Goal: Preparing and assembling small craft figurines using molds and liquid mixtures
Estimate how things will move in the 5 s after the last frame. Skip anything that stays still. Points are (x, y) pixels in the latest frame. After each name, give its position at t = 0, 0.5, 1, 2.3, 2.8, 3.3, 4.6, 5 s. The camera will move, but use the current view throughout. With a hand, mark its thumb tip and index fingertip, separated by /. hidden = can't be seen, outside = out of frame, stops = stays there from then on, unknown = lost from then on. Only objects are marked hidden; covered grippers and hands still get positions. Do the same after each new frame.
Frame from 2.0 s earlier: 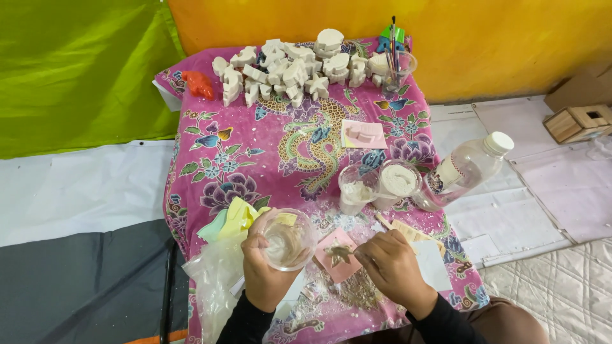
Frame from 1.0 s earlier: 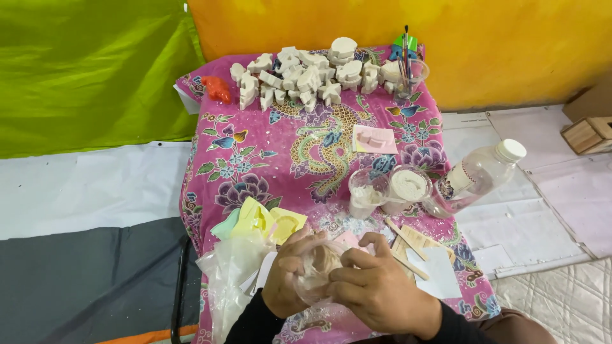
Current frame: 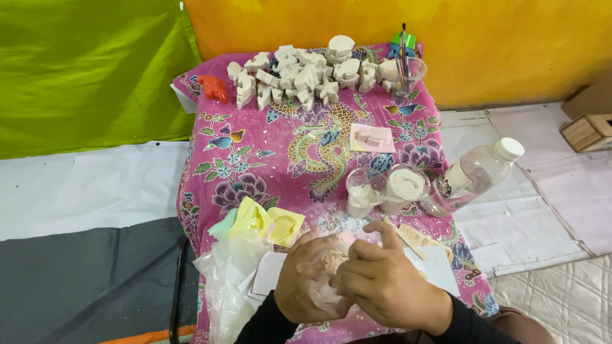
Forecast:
clear plastic mixing cup: (325, 275) (333, 264) (334, 247) (288, 245) stops
clear plastic spoon: hidden hidden (349, 252) (360, 260) (362, 259) (366, 259) (357, 253) (361, 254)
left hand: (355, 296)/(333, 248) (353, 281)/(331, 254) (360, 263)/(320, 243) (316, 260)/(274, 250) stops
right hand: (342, 281)/(343, 287) (332, 272)/(334, 280) (374, 251)/(369, 248) (383, 284)/(378, 275) (385, 283)/(379, 274) (386, 280)/(380, 275) (368, 260)/(361, 258) (376, 258)/(372, 258)

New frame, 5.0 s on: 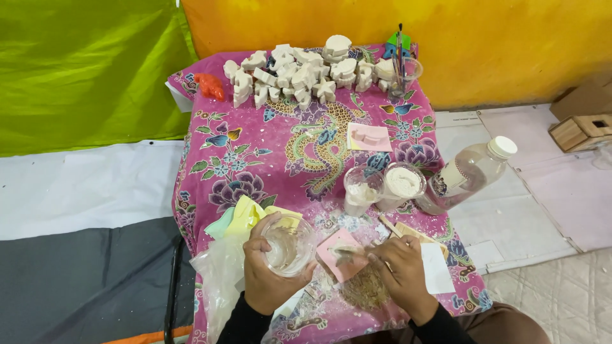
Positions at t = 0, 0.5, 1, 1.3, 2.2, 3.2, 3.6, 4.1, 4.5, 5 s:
clear plastic spoon: (357, 253) (361, 258) (358, 259) (351, 252) (352, 261) (359, 238) (360, 238) (359, 240) (359, 248) (353, 245)
right hand: (372, 256)/(367, 257) (365, 261)/(364, 262) (361, 254)/(364, 260) (357, 248)/(360, 254) (358, 265)/(357, 267) (377, 230)/(373, 240) (378, 230)/(371, 233) (370, 238)/(367, 242) (369, 249)/(364, 250) (356, 239)/(359, 240)

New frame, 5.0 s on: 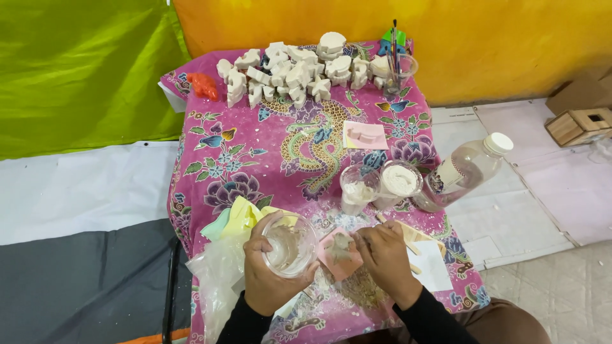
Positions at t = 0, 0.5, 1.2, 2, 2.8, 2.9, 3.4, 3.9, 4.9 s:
clear plastic mixing cup: (288, 246) (287, 246) (290, 246) (288, 246) (290, 245) (290, 245) (308, 267) (314, 280) (321, 271)
clear plastic spoon: (351, 244) (346, 251) (355, 253) (363, 242) (351, 239) (350, 238) (340, 270) (324, 274) hidden
left hand: (318, 263)/(274, 249) (318, 263)/(273, 249) (319, 263)/(276, 248) (318, 264)/(274, 249) (318, 262)/(275, 247) (318, 261)/(275, 246) (329, 285)/(303, 267) (339, 307)/(323, 259) (340, 283)/(327, 256)
right hand: (354, 238)/(356, 239) (352, 253)/(352, 255) (368, 256)/(366, 260) (375, 243)/(374, 249) (354, 234)/(358, 240) (350, 233)/(355, 241) (373, 298)/(368, 296) (344, 292)/(330, 286) (333, 270)/(329, 282)

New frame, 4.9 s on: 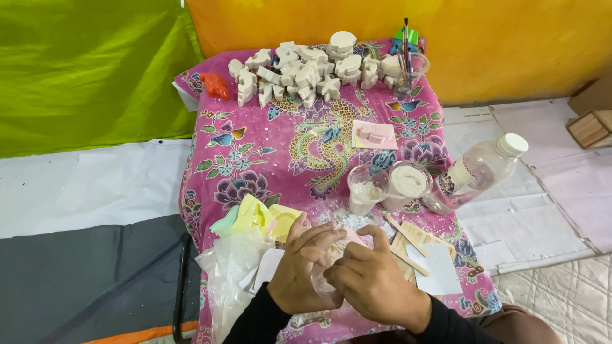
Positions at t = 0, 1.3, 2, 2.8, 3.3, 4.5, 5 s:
clear plastic mixing cup: (327, 269) (310, 204) (333, 201) (321, 195) stops
clear plastic spoon: hidden (369, 245) (373, 252) (378, 250) (377, 248) (342, 260) (342, 264)
wooden craft stick: (413, 253) (413, 253) (413, 253) (413, 253) (413, 253) (399, 246) (388, 247)
left hand: (346, 282)/(333, 254) (328, 218)/(297, 184) (343, 224)/(336, 195) (332, 212)/(311, 213) (334, 213)/(311, 209) (341, 276)/(346, 289) (341, 281)/(345, 295)
right hand: (338, 269)/(335, 280) (393, 266)/(385, 259) (402, 269)/(392, 262) (404, 269)/(395, 260) (403, 270)/(394, 260) (402, 265)/(401, 259) (393, 275)/(391, 261)

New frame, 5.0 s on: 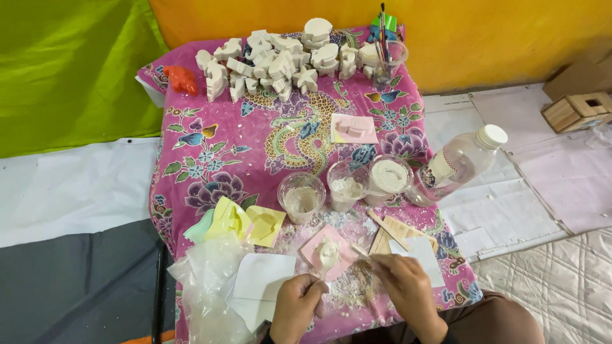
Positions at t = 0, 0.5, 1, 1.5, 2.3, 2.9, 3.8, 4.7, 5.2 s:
clear plastic spoon: (325, 266) (325, 265) (325, 264) (319, 271) (302, 269) (304, 267) (300, 267) stops
wooden craft stick: (368, 256) (344, 270) (342, 262) (339, 254) (342, 248) (342, 243) (345, 250) (342, 238) (337, 248)
left hand: (324, 284)/(329, 297) (324, 287)/(326, 299) (320, 286)/(327, 299) (316, 288)/(321, 302) (298, 286)/(304, 301) (299, 286)/(304, 302) (296, 285)/(303, 301) stops
right hand: (377, 273)/(375, 259) (352, 280)/(347, 271) (362, 271)/(346, 262) (354, 263)/(346, 253) (352, 258)/(347, 248) (351, 248)/(346, 243) (352, 252)/(350, 247) (353, 240)/(348, 237) (346, 253)/(342, 249)

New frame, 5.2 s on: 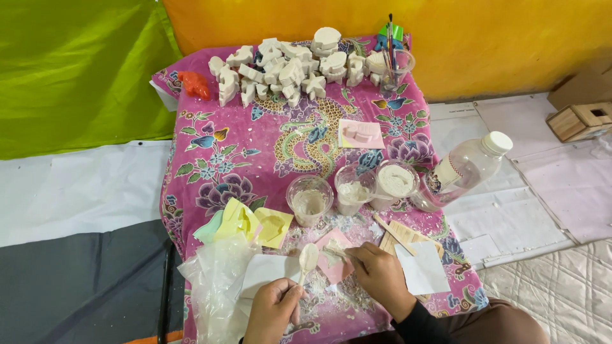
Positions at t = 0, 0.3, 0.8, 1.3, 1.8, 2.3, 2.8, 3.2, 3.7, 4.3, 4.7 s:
wooden craft stick: (343, 252) (340, 256) (350, 251) (340, 256) (341, 251) (342, 246) (343, 251) (348, 260) (346, 264) (347, 265) (356, 257)
right hand: (352, 257)/(348, 253) (348, 260)/(346, 256) (364, 258)/(359, 251) (353, 264)/(346, 256) (355, 256)/(347, 250) (354, 250)/(345, 245) (357, 254)/(352, 253) (358, 265)/(355, 259) (358, 269)/(351, 262) (358, 269)/(350, 268) (366, 264)/(363, 257)

